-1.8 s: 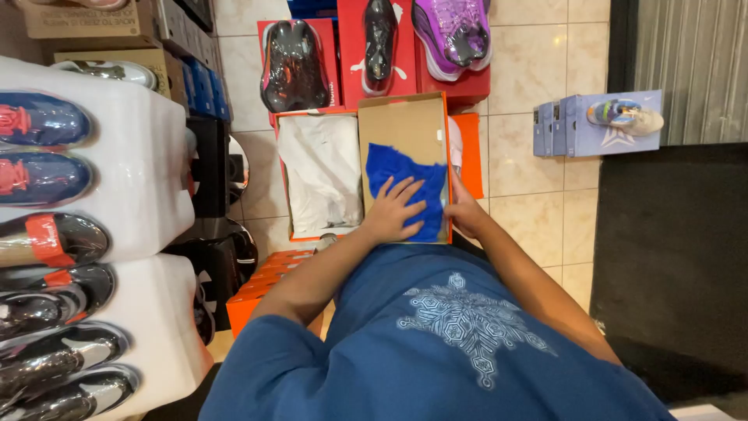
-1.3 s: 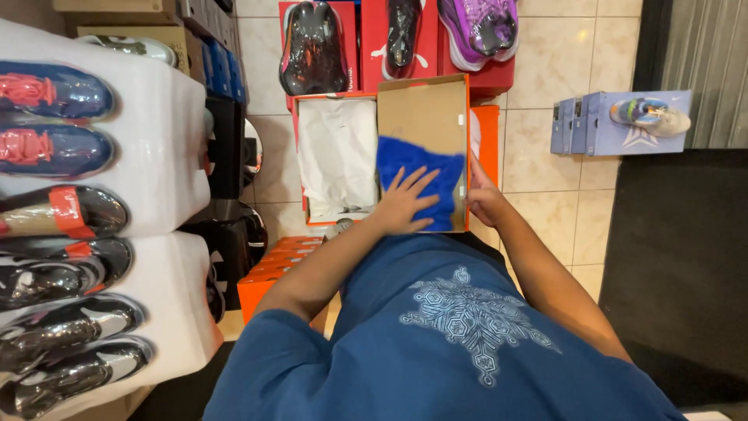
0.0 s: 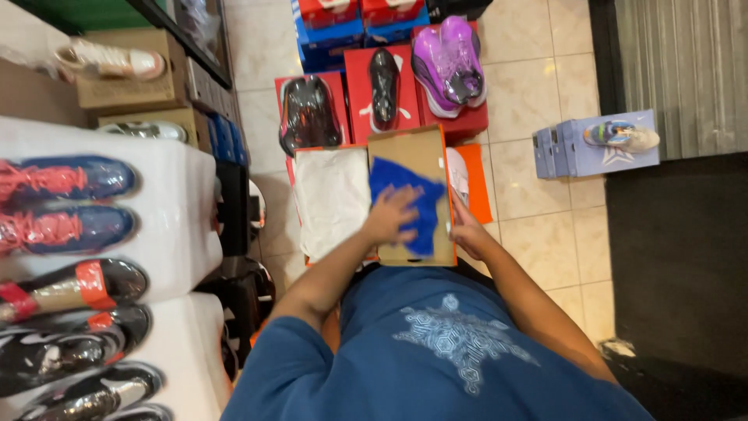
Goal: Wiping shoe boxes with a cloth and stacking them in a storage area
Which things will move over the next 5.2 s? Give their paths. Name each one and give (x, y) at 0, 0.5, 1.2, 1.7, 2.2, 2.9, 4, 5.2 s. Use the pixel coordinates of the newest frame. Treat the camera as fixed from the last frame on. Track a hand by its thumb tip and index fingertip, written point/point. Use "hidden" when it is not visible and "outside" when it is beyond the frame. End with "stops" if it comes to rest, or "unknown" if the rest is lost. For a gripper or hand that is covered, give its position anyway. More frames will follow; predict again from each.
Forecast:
blue cloth: (407, 202) (414, 204) (396, 169) (413, 158) (391, 175) (418, 159) (330, 294) (311, 351)
orange Nike shoe box: (374, 201) (377, 198) (382, 191) (385, 194) (379, 193) (389, 196) (346, 213) (309, 286)
left hand: (417, 234)/(418, 214) (433, 233)/(429, 211) (422, 185)/(407, 165) (439, 181)/(432, 158) (417, 195)/(403, 173) (443, 176)/(434, 153) (335, 264)/(334, 272) (301, 337)/(311, 330)
right hand: (452, 242)/(451, 189) (452, 242)/(453, 186) (456, 233)/(458, 177) (461, 234)/(456, 178) (458, 233)/(453, 180) (456, 236)/(458, 182) (347, 179)/(355, 137) (306, 256)/(301, 224)

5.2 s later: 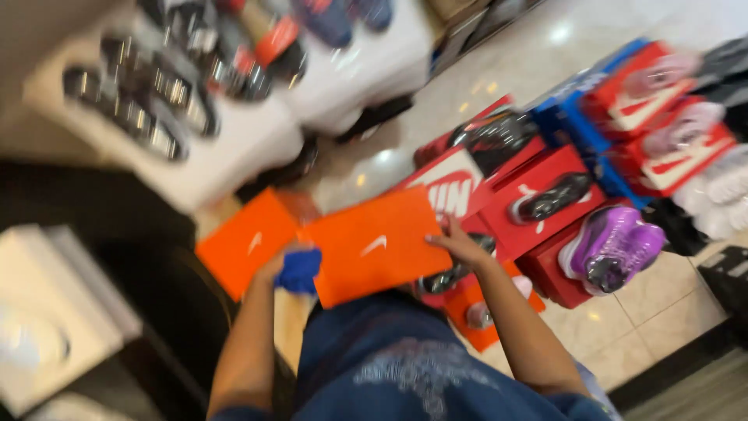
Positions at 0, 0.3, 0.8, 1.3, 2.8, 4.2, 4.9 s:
blue cloth: (299, 270) (251, 289) (188, 300) (191, 297) (207, 295) (269, 264) (444, 189)
orange Nike shoe box: (374, 244) (314, 259) (213, 238) (209, 226) (205, 225) (229, 229) (229, 229)
left hand: (311, 254)/(317, 258) (255, 264)/(249, 275) (169, 283)/(148, 282) (172, 279)/(179, 288) (174, 283)/(198, 283) (237, 255)/(257, 255) (404, 190)/(405, 181)
right hand: (419, 238)/(435, 212) (353, 251)/(366, 224) (252, 231)/(258, 207) (242, 214)/(256, 196) (232, 207)/(248, 194) (270, 269)/(278, 228) (416, 200)/(435, 176)

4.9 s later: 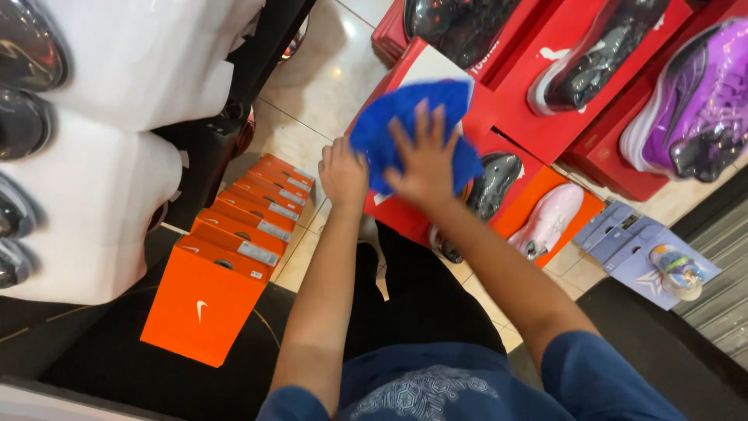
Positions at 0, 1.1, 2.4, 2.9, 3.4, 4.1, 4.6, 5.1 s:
blue cloth: (413, 134) (385, 156) (442, 89) (357, 186) (435, 174) (461, 193) (424, 218) (431, 206)
red Nike shoe box with large white logo: (411, 138) (411, 138) (411, 138) (411, 138) (424, 144) (423, 151) (416, 146) (419, 141)
left hand: (360, 153)/(353, 140) (311, 136)/(291, 114) (442, 75)/(428, 56) (344, 193)/(335, 182) (388, 142)/(371, 127) (394, 152)/(383, 131) (388, 150)/(372, 135) (387, 144)/(371, 131)
right hand: (383, 170)/(389, 123) (359, 201)/(369, 144) (445, 142)/(473, 99) (436, 125)/(475, 84) (397, 197)/(412, 157) (433, 197)/(491, 167) (420, 210)/(436, 196) (433, 199)/(447, 188)

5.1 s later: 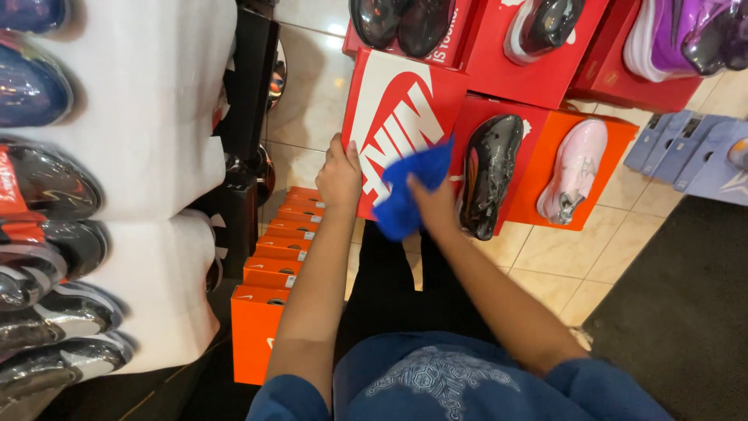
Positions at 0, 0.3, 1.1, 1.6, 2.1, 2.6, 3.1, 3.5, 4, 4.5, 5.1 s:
blue cloth: (410, 189) (443, 244) (357, 229) (363, 229) (355, 227) (311, 162) (307, 155) (488, 160) (534, 164) (519, 221) (507, 228)
red Nike shoe box with large white logo: (401, 134) (401, 140) (349, 148) (349, 142) (351, 145) (355, 144) (359, 160) (446, 189) (470, 191) (471, 201) (476, 201)
left hand: (353, 145)/(341, 138) (354, 144)/(343, 137) (346, 229)/(345, 212) (348, 223)/(359, 213) (336, 224)/(351, 215) (315, 153)/(323, 154) (302, 148)/(313, 135) (505, 210)/(500, 187) (555, 211)/(553, 191) (532, 270)/(526, 256) (500, 268)/(509, 257)
right hand: (408, 182)/(424, 169) (431, 234)/(438, 218) (356, 147)/(371, 81) (354, 143)/(369, 79) (357, 147)/(368, 82) (360, 152)/(369, 87) (384, 144)/(402, 93) (491, 252)/(535, 199) (524, 253)/(542, 199) (533, 250)/(551, 198) (548, 253)/(560, 195)

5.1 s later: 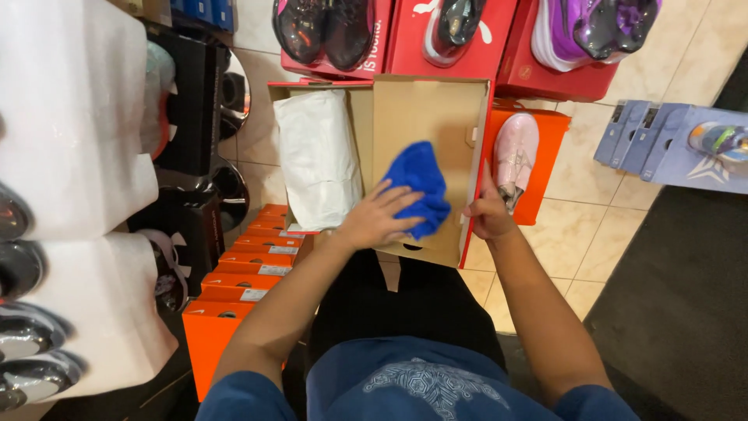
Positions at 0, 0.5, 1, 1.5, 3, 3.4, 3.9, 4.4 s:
blue cloth: (416, 189) (436, 203) (429, 196) (245, 259) (264, 263) (222, 367) (208, 405) (211, 403)
red Nike shoe box with large white logo: (380, 164) (384, 163) (371, 162) (301, 177) (260, 174) (212, 279) (157, 352) (161, 354)
left hand: (413, 233)/(421, 220) (424, 240)/(437, 231) (425, 232)/(438, 226) (237, 257)/(232, 266) (229, 236)/(242, 224) (170, 356)/(185, 340) (173, 394)/(180, 387) (178, 395)/(182, 393)
right hand: (467, 214)/(476, 151) (470, 211)/(474, 149) (462, 209)/(469, 145) (290, 236)/(337, 160) (260, 138)/(246, 102) (220, 261)/(207, 221) (164, 333)/(152, 298) (169, 334)/(156, 302)

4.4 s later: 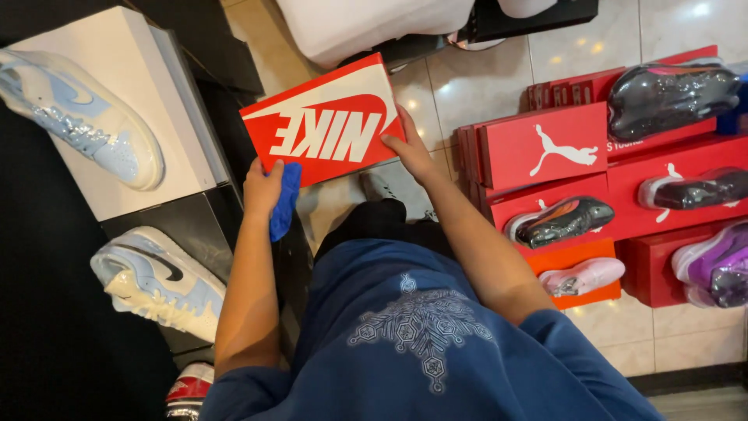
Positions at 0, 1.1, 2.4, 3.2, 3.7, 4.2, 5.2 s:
blue cloth: (284, 199) (272, 182) (648, 163) (640, 138) (648, 146) (629, 133) (594, 153)
red Nike shoe box with large white logo: (324, 124) (322, 114) (382, 153) stops
left hand: (282, 161)/(266, 157) (274, 146)/(267, 150) (538, 166)/(517, 146) (545, 148)/(548, 135) (552, 152)/(554, 140) (550, 154)/(553, 140) (532, 153)/(540, 144)
right hand: (380, 137)/(396, 104) (379, 131)/(397, 103) (613, 184)/(641, 173) (620, 125)/(654, 119) (652, 135)/(667, 138) (640, 128)/(645, 121) (577, 143)/(604, 133)

